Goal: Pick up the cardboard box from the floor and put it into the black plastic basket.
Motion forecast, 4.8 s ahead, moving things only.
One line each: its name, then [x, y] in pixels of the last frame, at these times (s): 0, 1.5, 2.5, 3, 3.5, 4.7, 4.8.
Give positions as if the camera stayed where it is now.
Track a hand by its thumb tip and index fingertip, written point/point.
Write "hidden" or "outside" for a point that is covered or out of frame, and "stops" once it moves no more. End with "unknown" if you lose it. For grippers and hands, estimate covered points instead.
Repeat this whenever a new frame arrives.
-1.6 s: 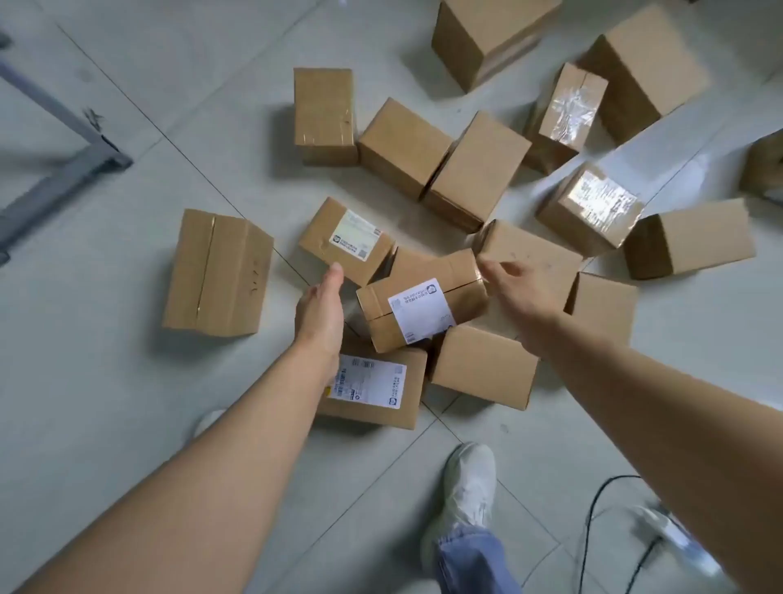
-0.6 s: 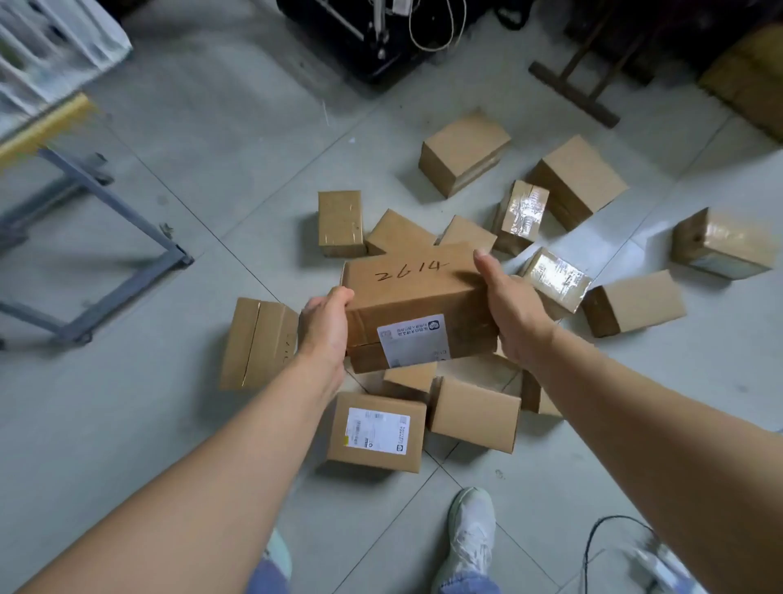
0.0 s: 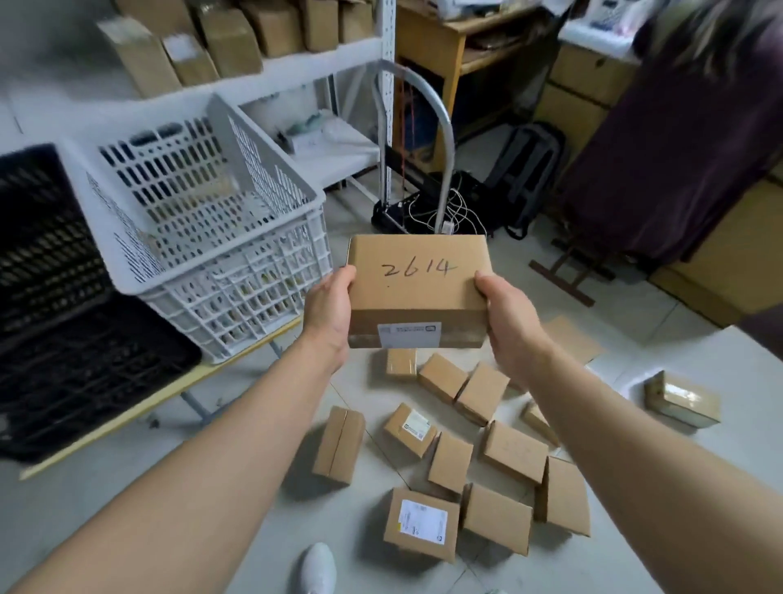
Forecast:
cardboard box marked 2614: [418, 290] outside [6, 260] [57, 305] [35, 302] outside outside
left hand: [352, 271]/[359, 283] outside outside outside outside outside outside
right hand: [476, 275]/[455, 283] outside outside/[2, 204] [13, 256]/[23, 242] [7, 271]/[17, 263] outside outside

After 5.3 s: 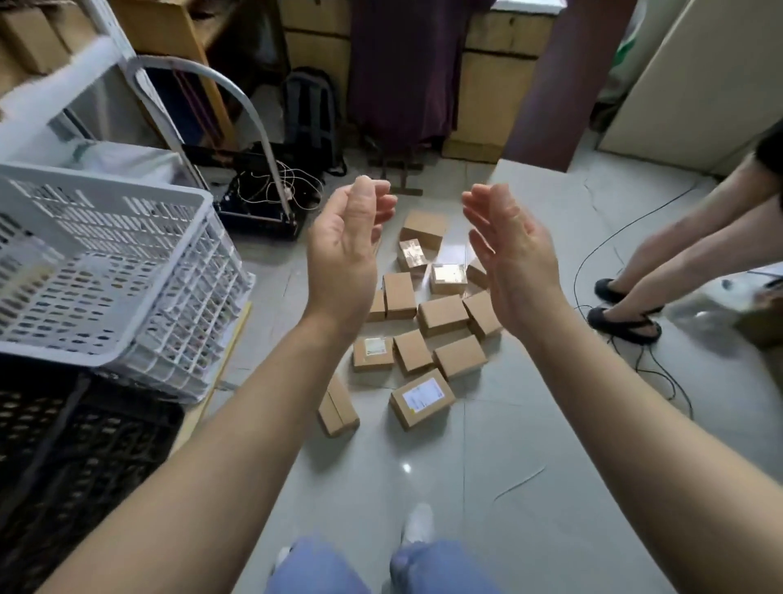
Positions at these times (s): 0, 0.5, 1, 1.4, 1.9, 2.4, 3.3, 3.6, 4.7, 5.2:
cardboard box marked 2615: [336, 407] [336, 407] [336, 407] [336, 407] [336, 407] [334, 403] [309, 362] [296, 327] [199, 207] [92, 221]
left hand: [360, 186]/[394, 192] [307, 151]/[334, 158] [261, 193]/[285, 192] [283, 315]/[299, 305] [308, 414]/[318, 412] [322, 426]/[332, 426] [297, 386]/[298, 387] [289, 360]/[285, 357] [80, 259]/[92, 250] outside
right hand: [493, 182]/[465, 187] [439, 150]/[424, 158] [349, 164]/[339, 176] [323, 258]/[320, 270] [313, 354]/[317, 358] [304, 383]/[314, 373] [294, 328]/[306, 331] [292, 286]/[302, 293] [223, 82]/[208, 144] [136, 89]/[132, 159]

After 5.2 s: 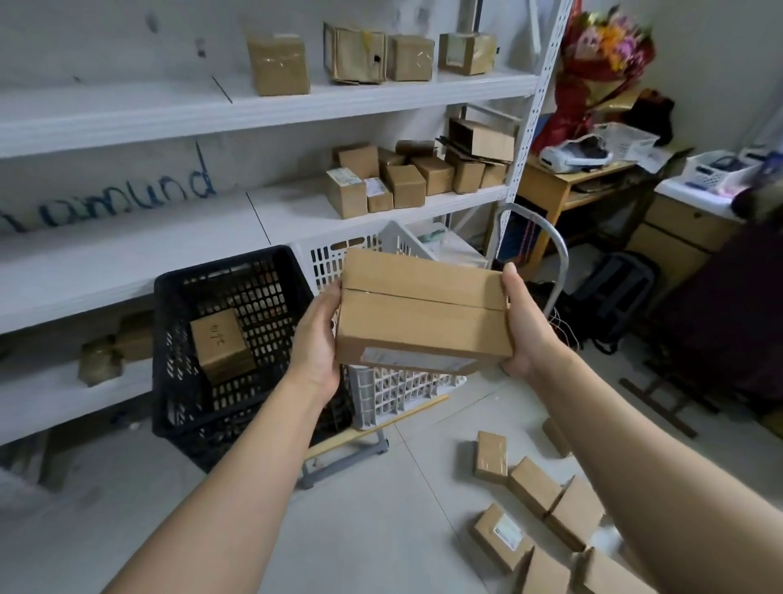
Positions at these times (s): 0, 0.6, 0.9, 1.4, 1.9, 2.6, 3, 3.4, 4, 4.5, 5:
cardboard box marked 2615: [423, 312] [410, 274] [400, 259] [267, 251] [253, 301] [273, 322] [269, 318] [272, 327] stops
left hand: [337, 281]/[363, 283] [348, 247]/[352, 251] [341, 246]/[345, 241] [208, 256]/[207, 245] [222, 322]/[212, 325] [258, 346]/[263, 344] [251, 342]/[254, 344] [197, 237]/[197, 236] [160, 126]/[213, 139] [478, 255]/[523, 286] outside
right hand: [504, 263]/[468, 289] [462, 241]/[447, 253] [446, 225]/[434, 238] [303, 219]/[297, 228] [257, 259]/[252, 259] [265, 302]/[255, 293] [257, 293]/[252, 291] [224, 213]/[223, 220] [265, 134]/[250, 140] [623, 322]/[589, 304] outside

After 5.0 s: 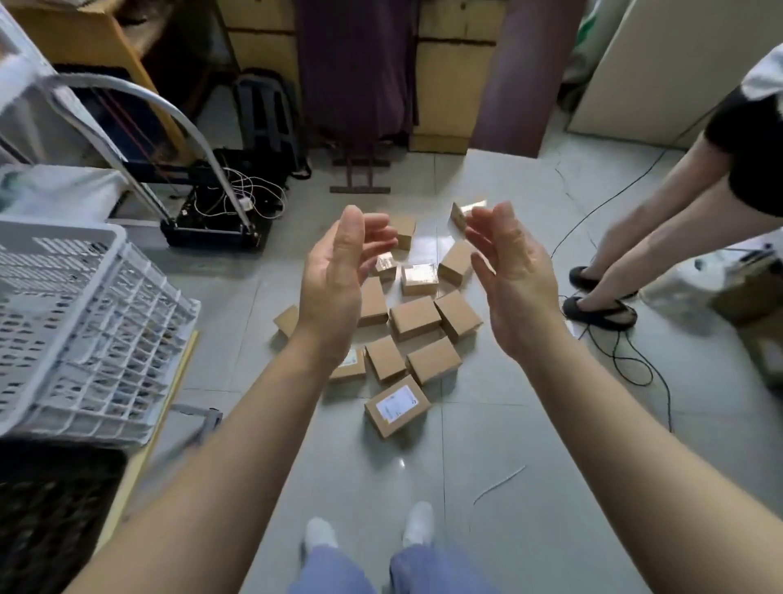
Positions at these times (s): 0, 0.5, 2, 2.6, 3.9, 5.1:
cardboard box marked 2612: [396, 405] [396, 405] [392, 397] [356, 250] [124, 140] outside
left hand: [352, 211]/[394, 223] [368, 278]/[389, 288] [361, 391]/[375, 398] [295, 245]/[319, 256] [3, 242]/[16, 173] outside
right hand: [497, 207]/[462, 212] [441, 275]/[432, 284] [406, 368]/[409, 383] [388, 216]/[379, 237] outside/[227, 84] outside

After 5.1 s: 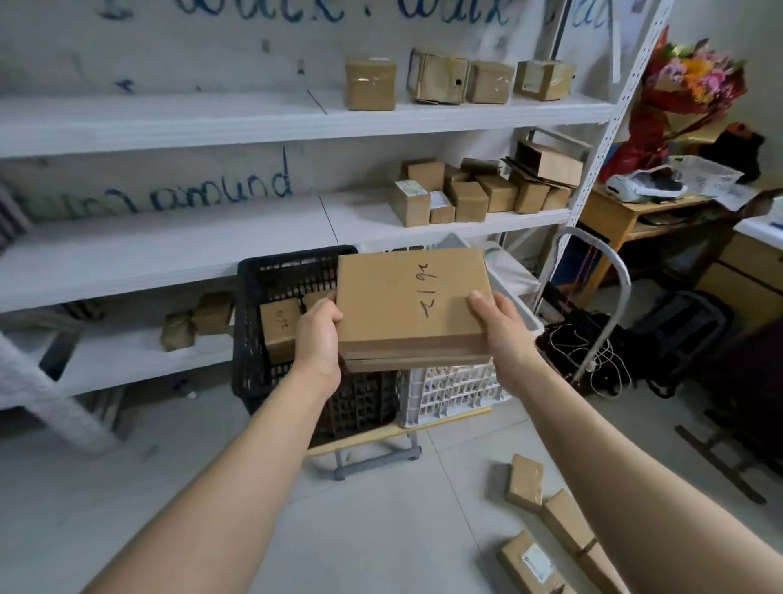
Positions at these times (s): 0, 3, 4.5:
cardboard box marked 2612: [414, 307] [291, 347] hidden
left hand: [338, 317]/[344, 308] [275, 328]/[279, 328] [450, 211]/[460, 220]
right hand: [471, 294]/[473, 291] [299, 307]/[303, 315] [476, 225]/[462, 237]

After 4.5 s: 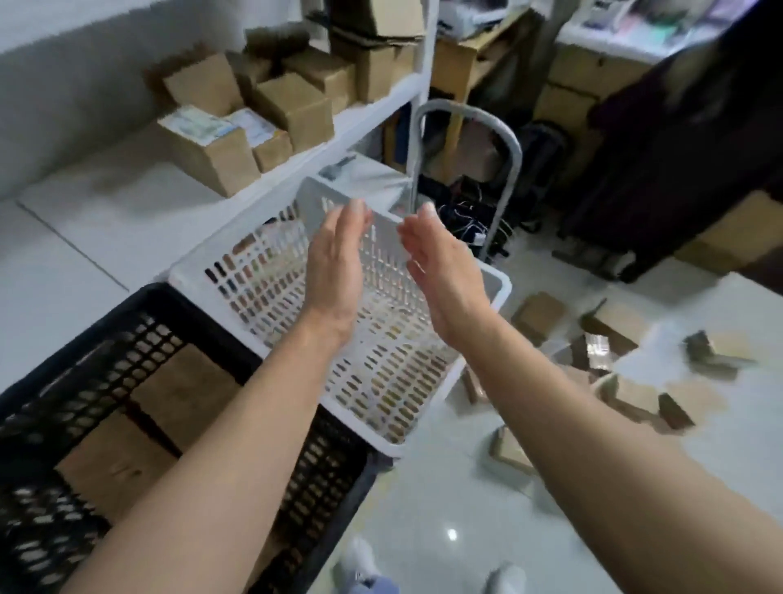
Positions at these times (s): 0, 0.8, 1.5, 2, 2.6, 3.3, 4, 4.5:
cardboard box marked 2617: hidden [624, 440] [624, 440] [624, 440] [623, 439] [679, 386] outside outside
left hand: [357, 199]/[371, 199] outside outside [750, 364]/[756, 371] [604, 415]/[601, 425] [654, 359]/[659, 373] outside [781, 142]/[780, 159]
right hand: [418, 207]/[389, 228] outside outside outside [653, 433]/[641, 438] [722, 377]/[714, 389] outside outside

